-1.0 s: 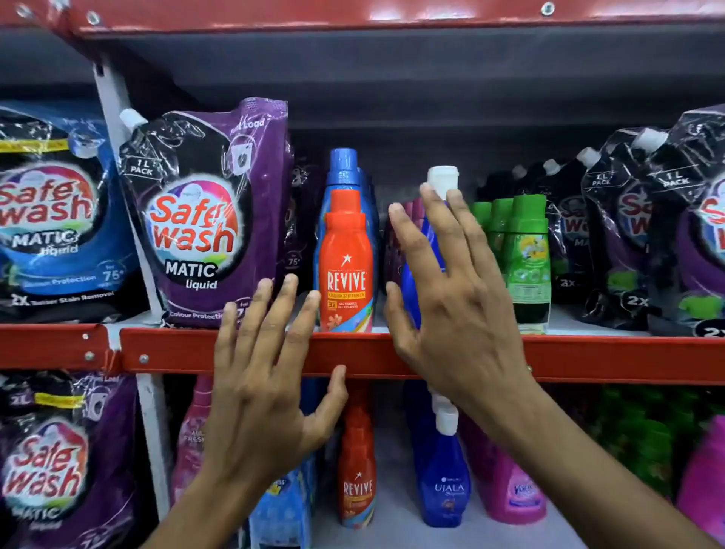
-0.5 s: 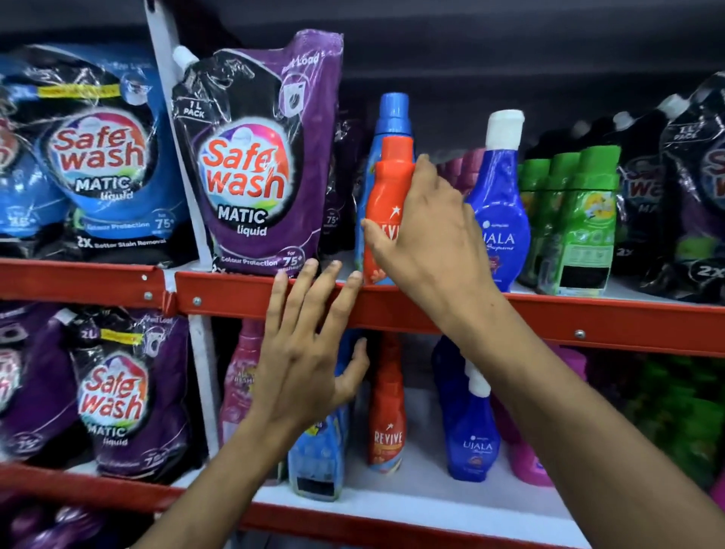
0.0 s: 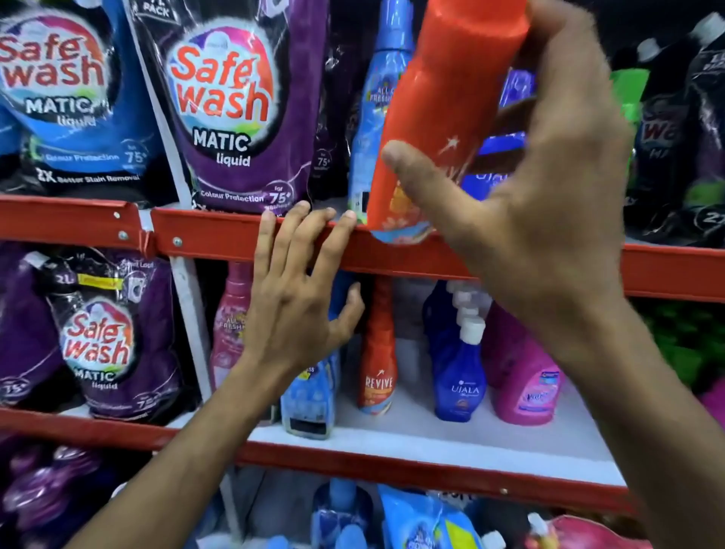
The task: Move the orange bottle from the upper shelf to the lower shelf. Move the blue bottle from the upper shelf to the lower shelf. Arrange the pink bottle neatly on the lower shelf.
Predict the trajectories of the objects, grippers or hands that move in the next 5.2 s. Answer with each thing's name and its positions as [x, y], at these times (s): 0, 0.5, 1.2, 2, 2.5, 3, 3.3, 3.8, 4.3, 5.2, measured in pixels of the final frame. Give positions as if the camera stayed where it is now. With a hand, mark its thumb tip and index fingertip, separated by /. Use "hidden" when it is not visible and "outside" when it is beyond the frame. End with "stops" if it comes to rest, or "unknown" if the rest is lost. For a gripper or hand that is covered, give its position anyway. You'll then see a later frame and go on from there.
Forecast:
orange Revive bottle: [442, 119] [396, 377] [376, 398] [382, 403] stops
blue Ujala bottle with white cap: [504, 141] [504, 141] [504, 141] [495, 148] [543, 117] [574, 268] [511, 367] [467, 398] stops
pink Vanish bottle: [716, 402] [716, 402] [716, 402] [716, 402] [716, 402] [716, 402] [716, 402] [716, 402] [716, 402] outside
left hand: [348, 278]/[338, 211] [316, 276]/[334, 209] [322, 276]/[330, 211] [409, 283]/[401, 212] [414, 278]/[409, 212] [417, 274]/[407, 214] [421, 272]/[405, 217] [422, 275]/[402, 220] [451, 318]/[428, 250] [511, 519]/[512, 472]
right hand: [404, 122]/[494, 45] [375, 398]/[409, 340] [357, 408]/[392, 359] [446, 182]/[541, 124] [488, 149]/[592, 103] [516, 317]/[608, 262] [477, 399]/[538, 356] [441, 426]/[487, 389] [455, 427]/[498, 392] [674, 444]/outside

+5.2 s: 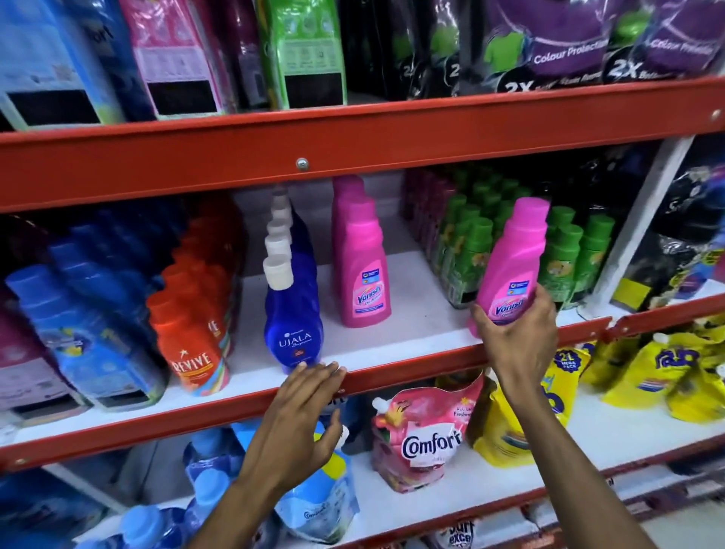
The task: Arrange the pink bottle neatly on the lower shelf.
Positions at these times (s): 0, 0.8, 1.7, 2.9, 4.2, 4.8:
pink Vanish bottle: [511, 269] [381, 285] [372, 285] stops
left hand: [338, 413]/[343, 372] [322, 414]/[329, 377] [273, 377]/[268, 351] [270, 361]/[258, 338] [276, 372]/[278, 358] [366, 339]/[355, 322]
right hand: [474, 305]/[530, 288] [353, 323]/[408, 305] [327, 349]/[324, 323] [331, 344]/[326, 323] [365, 355]/[352, 353] [408, 334]/[395, 309]

